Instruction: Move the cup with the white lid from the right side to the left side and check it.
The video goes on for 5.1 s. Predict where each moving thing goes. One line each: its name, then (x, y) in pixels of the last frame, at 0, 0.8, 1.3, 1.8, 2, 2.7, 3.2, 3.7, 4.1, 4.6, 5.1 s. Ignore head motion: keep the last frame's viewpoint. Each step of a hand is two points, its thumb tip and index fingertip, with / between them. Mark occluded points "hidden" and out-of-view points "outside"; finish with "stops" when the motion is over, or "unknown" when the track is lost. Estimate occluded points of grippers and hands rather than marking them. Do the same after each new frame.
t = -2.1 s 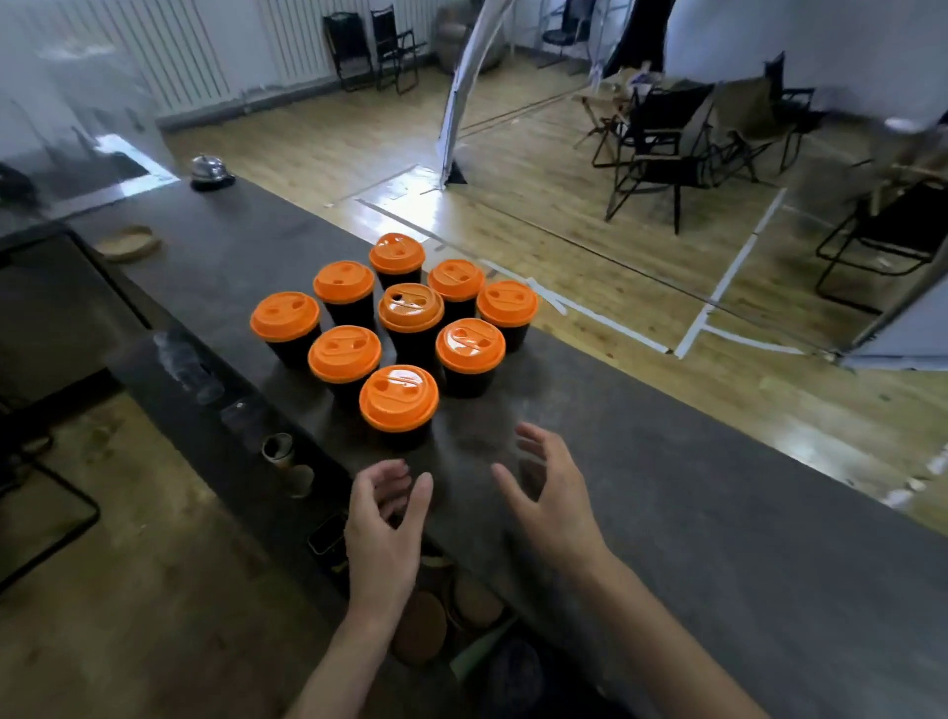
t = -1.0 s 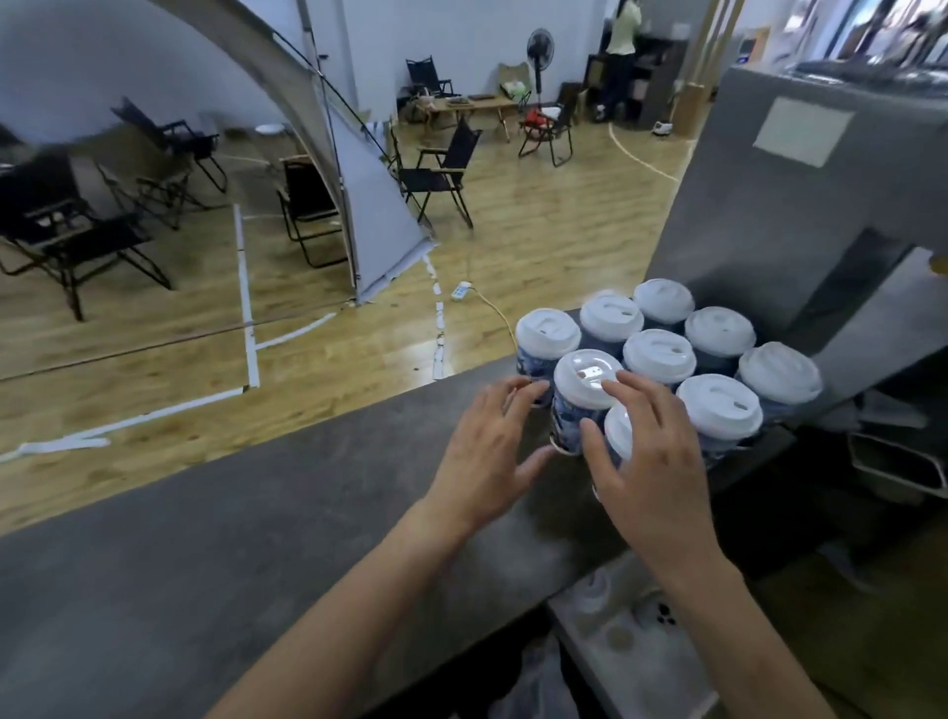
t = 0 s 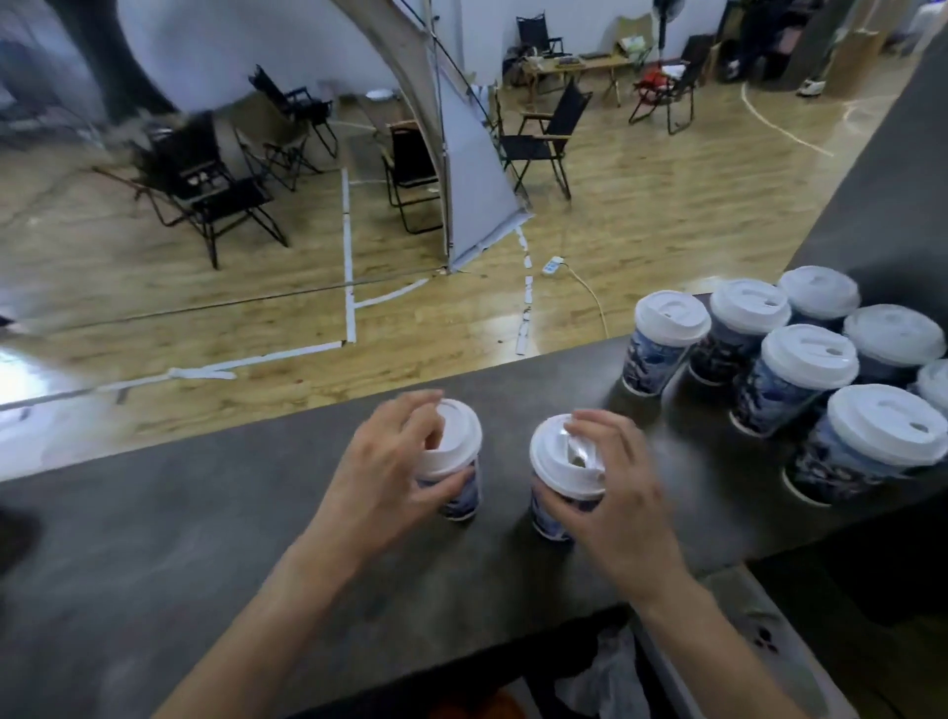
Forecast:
blue printed cup with white lid: (566, 474) (418, 473) (448, 470) (474, 473) (476, 473) (473, 475) (479, 476) stops
blue printed cup with white lid: (449, 457) (286, 481) stops
left hand: (468, 471)/(431, 450) (314, 493)/(271, 462) (392, 468)/(389, 432) (432, 436)/(467, 417) (428, 443)/(460, 424) (428, 432)/(468, 430) (442, 421)/(481, 425) (437, 435)/(475, 425) (436, 434)/(473, 433) (438, 411)/(478, 417) (435, 427)/(473, 424)
right hand: (538, 477)/(564, 432) (390, 524)/(441, 410) (431, 524)/(455, 447) (450, 526)/(461, 455) (445, 524)/(464, 447) (444, 533)/(464, 450) (458, 531)/(465, 462) (451, 529)/(465, 452) (447, 533)/(470, 446) (454, 530)/(468, 450) (451, 528)/(465, 455)

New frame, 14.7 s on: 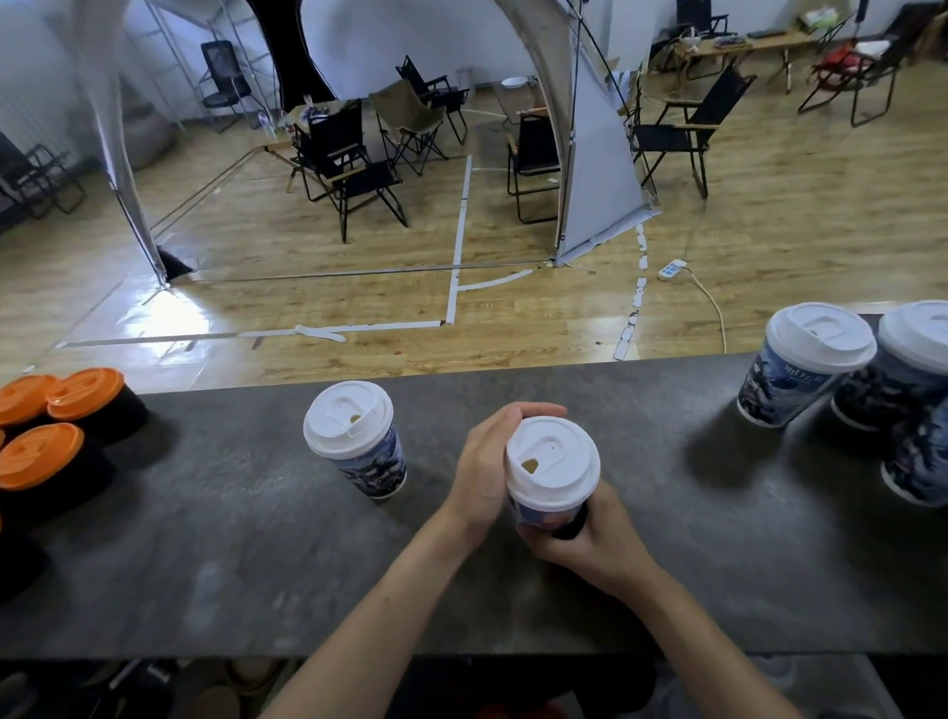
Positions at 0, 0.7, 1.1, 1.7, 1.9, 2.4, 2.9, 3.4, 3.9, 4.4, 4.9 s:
blue printed cup with white lid: (551, 474) (549, 474) (551, 474) (551, 476) (552, 476) (548, 476) (551, 473) (555, 455) (546, 372) (567, 367) (538, 356)
left hand: (512, 411)/(552, 415) (514, 403)/(558, 413) (516, 401)/(559, 413) (501, 425)/(544, 419) (509, 417)/(550, 413) (503, 423)/(544, 424) (505, 421)/(544, 421) (518, 365)/(549, 381) (542, 311)/(577, 331) (527, 297)/(570, 314) (519, 242)/(564, 275)
right hand: (523, 522)/(537, 453) (516, 526)/(540, 444) (517, 522)/(543, 444) (507, 533)/(540, 444) (517, 530)/(534, 456) (508, 529)/(541, 441) (508, 525)/(549, 435) (533, 478)/(546, 434) (577, 363)/(493, 387) (627, 367)/(491, 387) (496, 438)/(566, 373)

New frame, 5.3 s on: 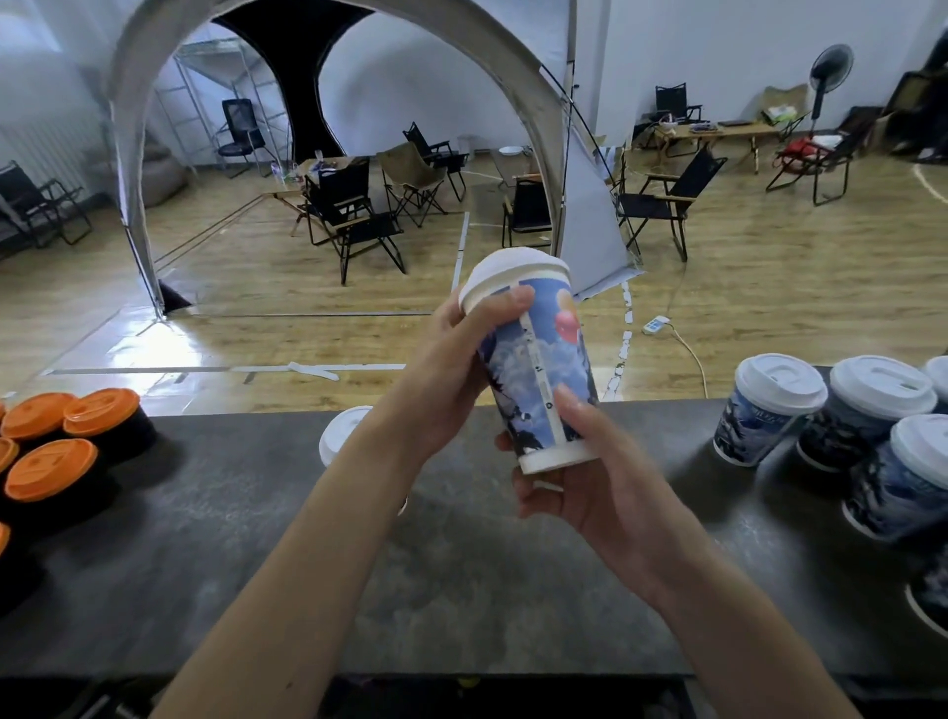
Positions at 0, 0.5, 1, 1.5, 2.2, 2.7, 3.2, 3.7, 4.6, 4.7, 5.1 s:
blue printed cup with white lid: (533, 360) (549, 355) (553, 343) (559, 327) (548, 359) (555, 373) (445, 356) (243, 420) (176, 412) (156, 414) (156, 414)
blue printed cup with white lid: (345, 439) (345, 439) (345, 439) (345, 439) (345, 439) (345, 439) (345, 439) (345, 439) (345, 439) (345, 439) (396, 464)
left hand: (533, 303)/(543, 302) (527, 338)/(532, 298) (525, 306)/(542, 302) (540, 316)/(558, 292) (524, 348)/(524, 304) (485, 333)/(497, 339) (394, 351)/(465, 339) (165, 384)/(153, 352) (154, 411)/(126, 354) (183, 390)/(172, 350) (396, 427)/(401, 415)
right hand: (558, 391)/(499, 412) (596, 368)/(491, 405) (592, 354)/(498, 380) (598, 342)/(494, 380) (591, 352)/(497, 377) (548, 376)/(611, 367) (369, 347)/(445, 279) (181, 484)/(226, 405) (172, 488)/(206, 441) (192, 516)/(205, 481) (420, 559)/(452, 503)

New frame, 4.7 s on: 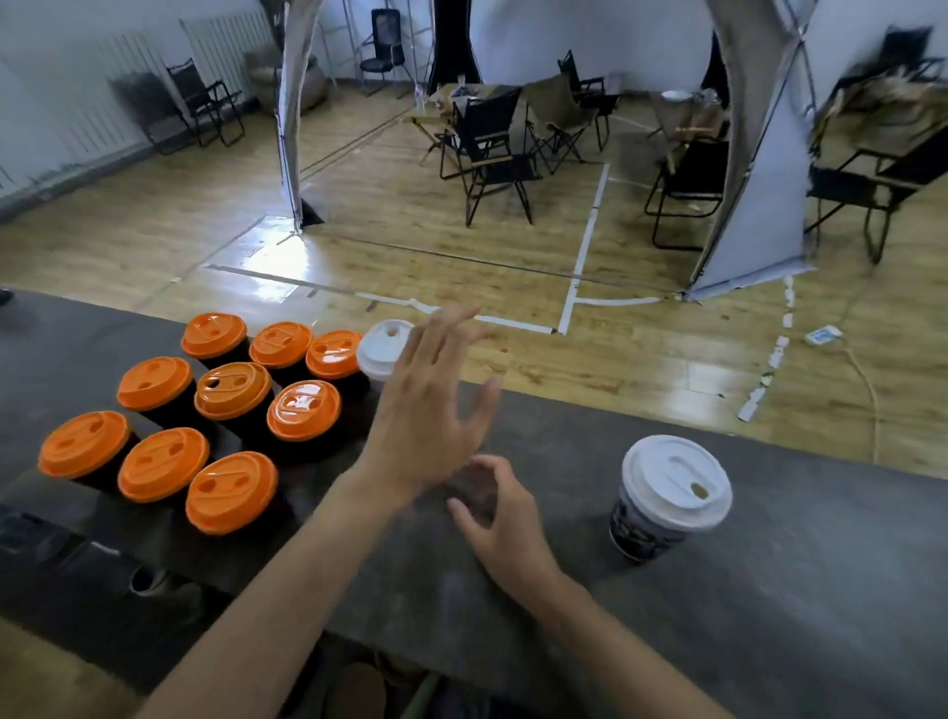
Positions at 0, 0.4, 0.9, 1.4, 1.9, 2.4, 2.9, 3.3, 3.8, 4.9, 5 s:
blue printed cup with white lid: (668, 498) (735, 529) (903, 616) (894, 604) (874, 612) (884, 612) (900, 625) (908, 624) (917, 621) (904, 617) (908, 623)
left hand: (498, 381)/(489, 330) (756, 489)/(742, 466) (895, 552)/(925, 558) (878, 541)/(899, 541) (896, 537)/(895, 561) (866, 528)/(906, 557) (891, 543)/(946, 564) (894, 561)/(937, 558) (899, 544)/(934, 549) (891, 546)/(922, 549) (908, 542)/(937, 550)
right hand: (450, 503)/(462, 466) (732, 643)/(776, 586) (827, 657)/(893, 591) (827, 655)/(889, 602) (829, 666)/(865, 587) (832, 663)/(889, 588) (836, 665)/(870, 583) (838, 661)/(883, 580) (845, 664)/(911, 594) (841, 668)/(914, 606) (844, 664)/(896, 589)

